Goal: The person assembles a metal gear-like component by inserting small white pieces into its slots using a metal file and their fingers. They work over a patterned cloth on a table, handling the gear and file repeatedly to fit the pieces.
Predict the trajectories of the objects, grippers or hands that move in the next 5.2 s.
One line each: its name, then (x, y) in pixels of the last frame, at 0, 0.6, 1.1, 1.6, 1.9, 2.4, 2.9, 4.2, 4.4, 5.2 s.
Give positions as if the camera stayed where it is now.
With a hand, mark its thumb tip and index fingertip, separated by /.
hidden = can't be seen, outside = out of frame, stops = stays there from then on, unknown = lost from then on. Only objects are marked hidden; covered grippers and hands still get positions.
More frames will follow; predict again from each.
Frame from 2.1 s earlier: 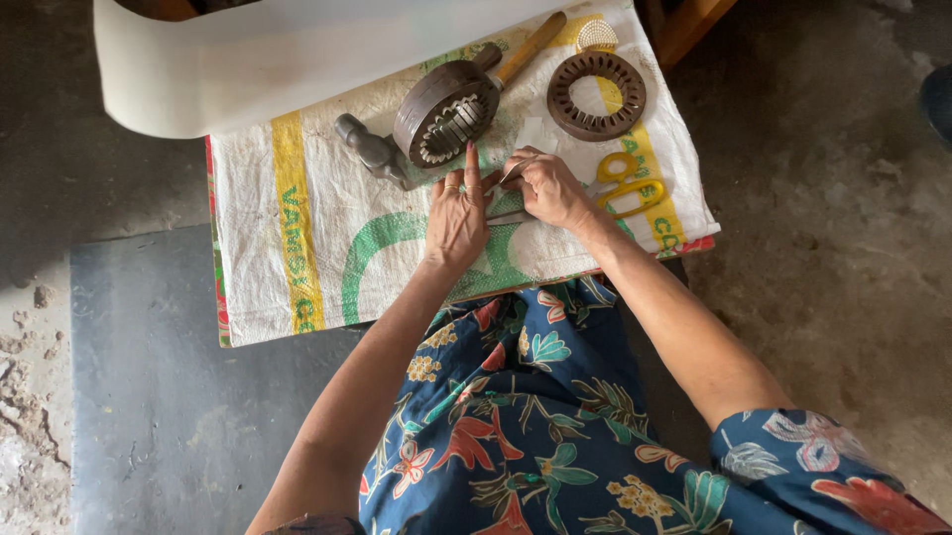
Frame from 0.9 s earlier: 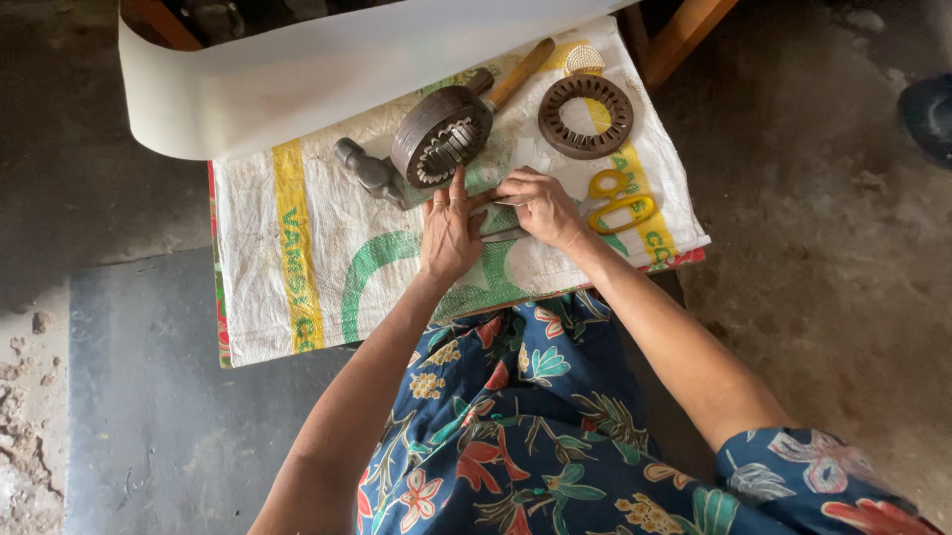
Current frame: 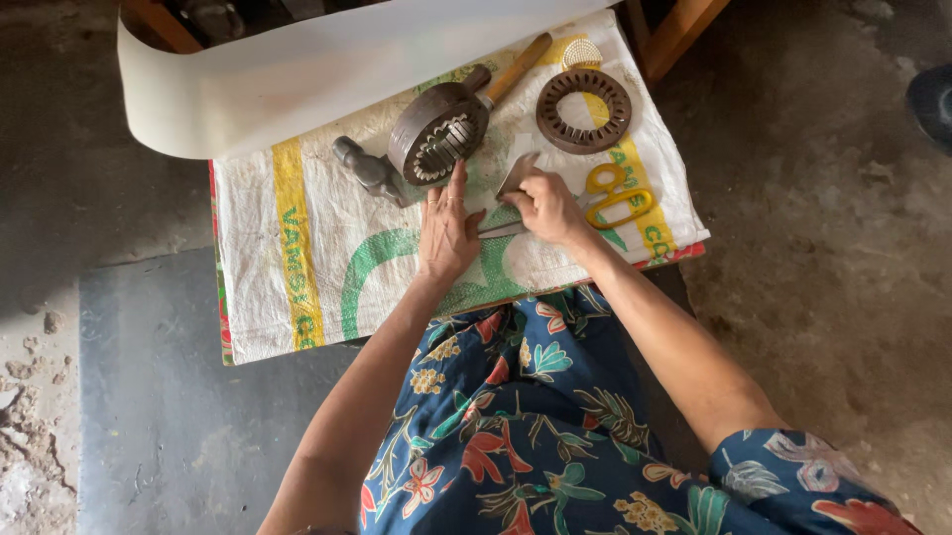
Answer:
flat metal file: (516, 175) (527, 139) (517, 138) stops
left hand: (475, 215)/(453, 158) (478, 214)/(466, 156) (478, 187)/(483, 183) (486, 186)/(486, 186) (487, 190)/(488, 190) (493, 191)/(489, 195) (490, 190)/(487, 195) (484, 186)/(486, 187) (487, 187)/(487, 188) (486, 186)/(480, 193)
right hand: (511, 197)/(515, 201) (511, 179)/(512, 157) (495, 183)/(491, 184) (495, 183)/(497, 181) (495, 185)/(498, 185) (503, 185)/(498, 186) (499, 188)/(497, 188) stops

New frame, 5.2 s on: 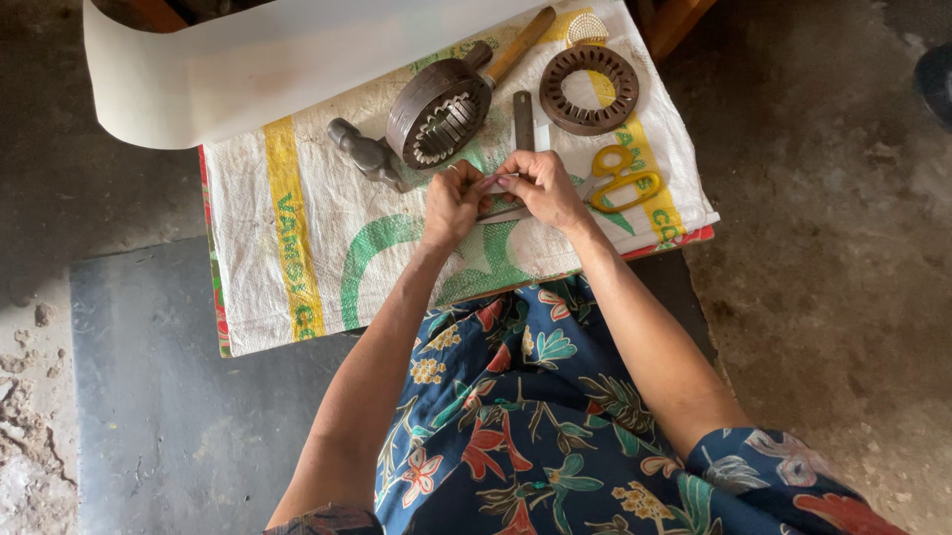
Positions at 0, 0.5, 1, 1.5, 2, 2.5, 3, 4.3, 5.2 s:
small white insulation piece: (492, 181) (493, 178) (515, 176) (503, 170) (490, 180) (491, 182) (497, 180) hidden hidden
left hand: (491, 178)/(485, 186) (492, 183)/(481, 183) (507, 187)/(499, 177) (503, 176)/(501, 175) (484, 178)/(488, 167) (486, 180)/(484, 171) (497, 177)/(494, 176) (502, 168)/(494, 179) (511, 183)/(496, 181)
right hand: (499, 181)/(497, 182) (497, 176)/(503, 185) (510, 158)/(508, 159) (508, 162)/(508, 163) (502, 181)/(503, 179) (495, 193)/(501, 194) (495, 192)/(495, 188) (534, 147)/(535, 148) (540, 165)/(542, 158)

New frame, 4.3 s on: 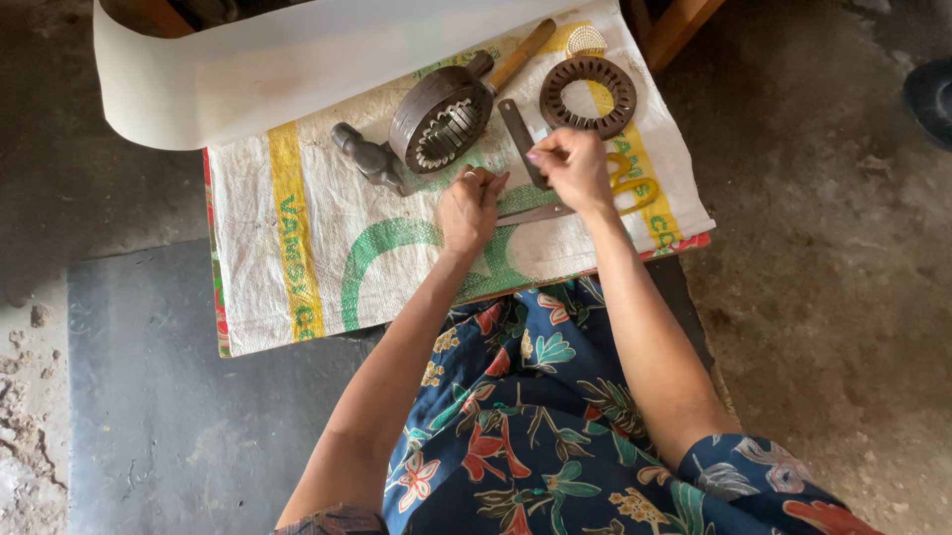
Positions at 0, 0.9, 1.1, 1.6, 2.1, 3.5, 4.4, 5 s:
flat metal file: (524, 143) (522, 134) (545, 112) (544, 127) (546, 134) (500, 133) stops
left hand: (503, 174)/(496, 184) (512, 188)/(497, 186) (513, 181)/(501, 180) (495, 207)/(491, 195) (482, 212)/(490, 201) (521, 220)/(503, 198) stops
right hand: (535, 154)/(536, 154) (541, 171)/(543, 164) (538, 149)/(541, 153) (520, 170)/(528, 160) (518, 172)/(525, 153) (500, 183)/(506, 166) (498, 177)/(502, 163) (496, 174)/(504, 161)

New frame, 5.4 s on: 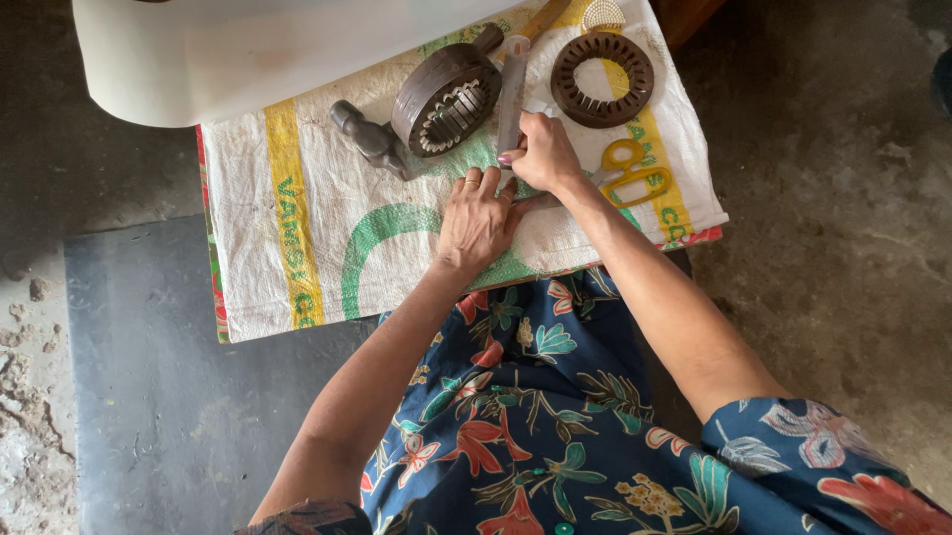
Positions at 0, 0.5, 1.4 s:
flat metal file: (512, 103) (543, 104) (518, 156)
left hand: (529, 208)/(511, 183) (520, 196)/(499, 158) (486, 197)/(477, 125)
right hand: (503, 156)/(513, 145) (512, 153)/(512, 146) (530, 172)/(514, 168)

